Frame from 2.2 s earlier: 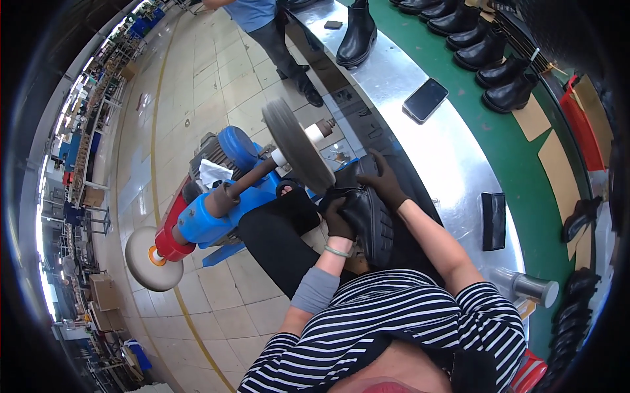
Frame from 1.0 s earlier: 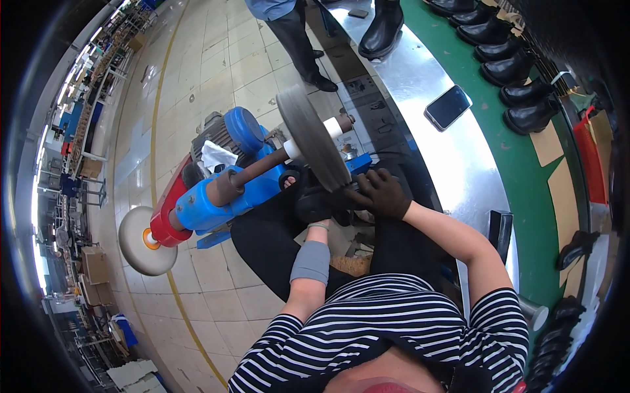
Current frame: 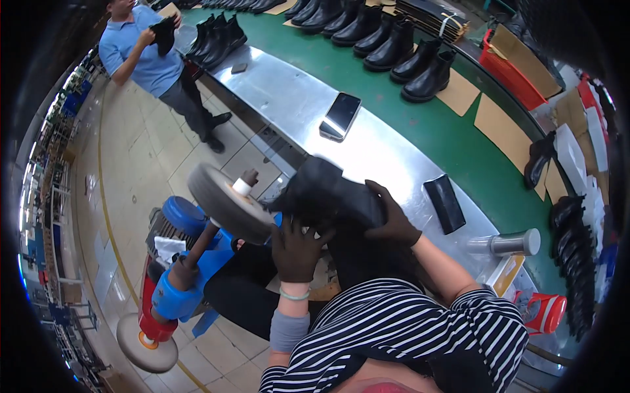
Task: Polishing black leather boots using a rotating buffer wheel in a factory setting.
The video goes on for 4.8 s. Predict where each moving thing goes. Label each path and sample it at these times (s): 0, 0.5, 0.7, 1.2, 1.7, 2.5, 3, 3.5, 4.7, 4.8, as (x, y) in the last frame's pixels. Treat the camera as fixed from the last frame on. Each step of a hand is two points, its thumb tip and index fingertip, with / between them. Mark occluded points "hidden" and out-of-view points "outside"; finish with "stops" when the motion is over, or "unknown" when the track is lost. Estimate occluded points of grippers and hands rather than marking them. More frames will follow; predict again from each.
black leather ankle boot: (330, 196) (519, 142) (526, 166) stops
black leather ankle boot: (428, 81) (428, 81) (428, 81) (437, 80) (441, 85) (293, 244) (300, 239) (308, 256) (282, 263) (280, 261)
left hand: (278, 229)/(293, 211) (324, 229)/(329, 220) (318, 228)/(326, 223) (311, 233)/(318, 230) (302, 226)/(310, 223) (273, 230)/(277, 219) (277, 230)/(284, 220) (282, 236)/(290, 227) (275, 240)/(287, 229) (273, 239)/(284, 228)
right hand: (371, 235)/(368, 184) (522, 165)/(510, 143) (470, 155)/(468, 143) (434, 82)/(424, 91) (463, 109)/(461, 105) (278, 193)/(264, 205) (293, 186)/(272, 200) (297, 234)/(286, 224) (313, 266)/(276, 244) (310, 263)/(272, 245)

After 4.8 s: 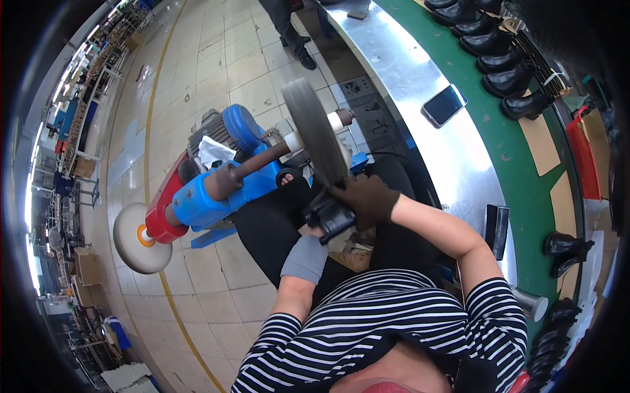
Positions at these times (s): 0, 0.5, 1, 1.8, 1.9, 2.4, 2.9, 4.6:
black leather ankle boot: (335, 211) (379, 209) (348, 198) (340, 200) (341, 205) (368, 205) (388, 196) (410, 175)
left hand: (329, 187)/(344, 182) (336, 197)/(357, 194) (332, 189)/(347, 182) (316, 195)/(323, 189) (320, 195)/(329, 189) (353, 198)/(364, 195) (351, 191)/(358, 188) (340, 196)/(360, 186)
right hand: (364, 226)/(335, 192) (419, 204)/(412, 174) (353, 170)/(345, 162) (347, 147)/(340, 149) (346, 144)/(336, 147) (369, 171)/(367, 146) (382, 194)/(390, 148) (441, 217)/(436, 193)

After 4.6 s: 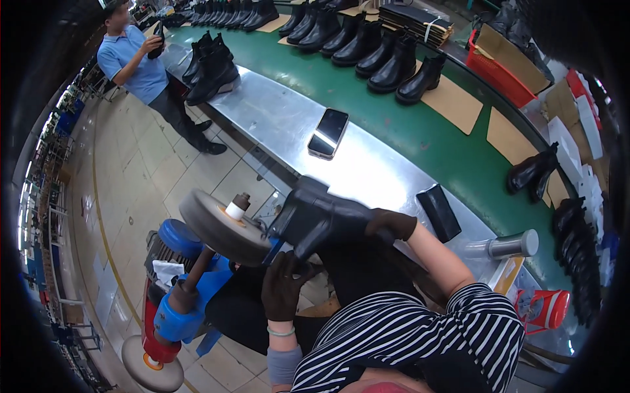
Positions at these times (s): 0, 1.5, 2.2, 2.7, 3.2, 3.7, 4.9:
black leather ankle boot: (323, 218) (502, 165) stops
black leather ankle boot: (420, 82) (434, 78) (300, 254) (303, 266) (305, 274) (294, 270) (306, 277)
left hand: (269, 271)/(283, 254) (292, 255)/(300, 251) (277, 242)/(284, 234) (285, 253)/(293, 246) (280, 259)/(289, 252) (268, 254)/(275, 247) (267, 254)/(275, 243)
right hand: (372, 236)/(356, 219) (443, 98)/(443, 98) (277, 219)/(270, 222) (285, 205)/(267, 227) (283, 203)/(264, 219) (255, 219)/(248, 226) (327, 299)/(296, 269)

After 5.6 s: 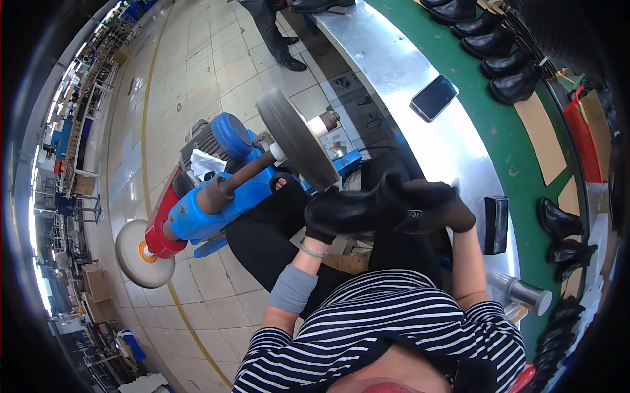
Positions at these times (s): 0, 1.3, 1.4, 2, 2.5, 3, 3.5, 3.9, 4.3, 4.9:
black leather ankle boot: (374, 206) (348, 250) (349, 251) (347, 215) (353, 181) (357, 197) (332, 198) (411, 159) (564, 198) (564, 198)
black leather ankle boot: (515, 86) (515, 86) (515, 86) (515, 86) (515, 86) (515, 86) (515, 86) (515, 86) (515, 86) (530, 99)
left hand: (338, 203)/(344, 193) (328, 217)/(341, 211) (327, 218)/(339, 212) (322, 208)/(329, 200) (332, 188)/(342, 178) (320, 177)/(331, 168) (292, 191)/(303, 178) (314, 213)/(349, 188) (377, 214)/(385, 206) (337, 206)/(342, 206)
right hand: (417, 228)/(402, 189) (342, 212)/(336, 206) (344, 211)/(338, 201) (343, 161)/(332, 161) (353, 196)/(352, 155) (377, 219)/(374, 194) (353, 195)/(339, 188) (432, 214)/(439, 169) (552, 202)/(542, 179) (519, 97)/(514, 98)

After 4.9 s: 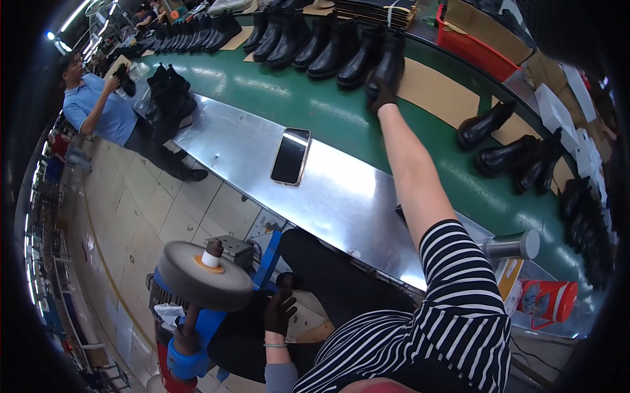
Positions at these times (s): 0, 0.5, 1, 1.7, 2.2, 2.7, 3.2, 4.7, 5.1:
black leather ankle boot: (388, 69) (390, 88) (285, 280) (279, 288) (288, 301) (290, 301) (297, 290) (292, 305) (298, 335)
left hand: (277, 294)/(285, 290) (281, 289)/(281, 277) (268, 283)/(269, 272) (260, 282)/(265, 271) (267, 287)/(271, 277) (254, 288)/(257, 278) (271, 278)/(274, 270) (260, 298)/(260, 286) (274, 319)/(283, 309)
right hand: (378, 75)/(376, 80) (404, 118)/(399, 99) (252, 245)/(251, 243) (251, 237)/(240, 255) (257, 244)/(249, 265) (246, 264)/(244, 273) (318, 314)/(296, 279) (337, 313)/(292, 289) (295, 301)/(284, 284)

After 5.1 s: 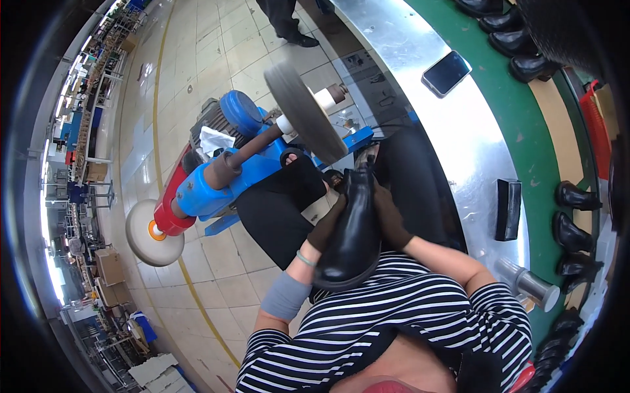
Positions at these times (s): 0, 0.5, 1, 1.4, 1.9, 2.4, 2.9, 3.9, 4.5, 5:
black leather ankle boot: (352, 231) (344, 178) (339, 188) (336, 190) (360, 195) (376, 185) (369, 164) (366, 174) (336, 177) (360, 193)
left hand: (340, 200)/(352, 196) (322, 164)/(339, 155) (308, 171)/(326, 159) (306, 185)/(318, 171) (330, 203)/(339, 182) (348, 190)/(359, 170) (344, 166)/(355, 154) unknown
right hand: (370, 196)/(370, 174) (345, 148)/(341, 147) (344, 131)/(340, 127) (338, 119)/(336, 122) (361, 118)/(350, 117) (385, 144)/(400, 126) (367, 173)/(368, 128) (390, 184)/(373, 167) (361, 183)/(341, 175) (393, 206)/(382, 198)

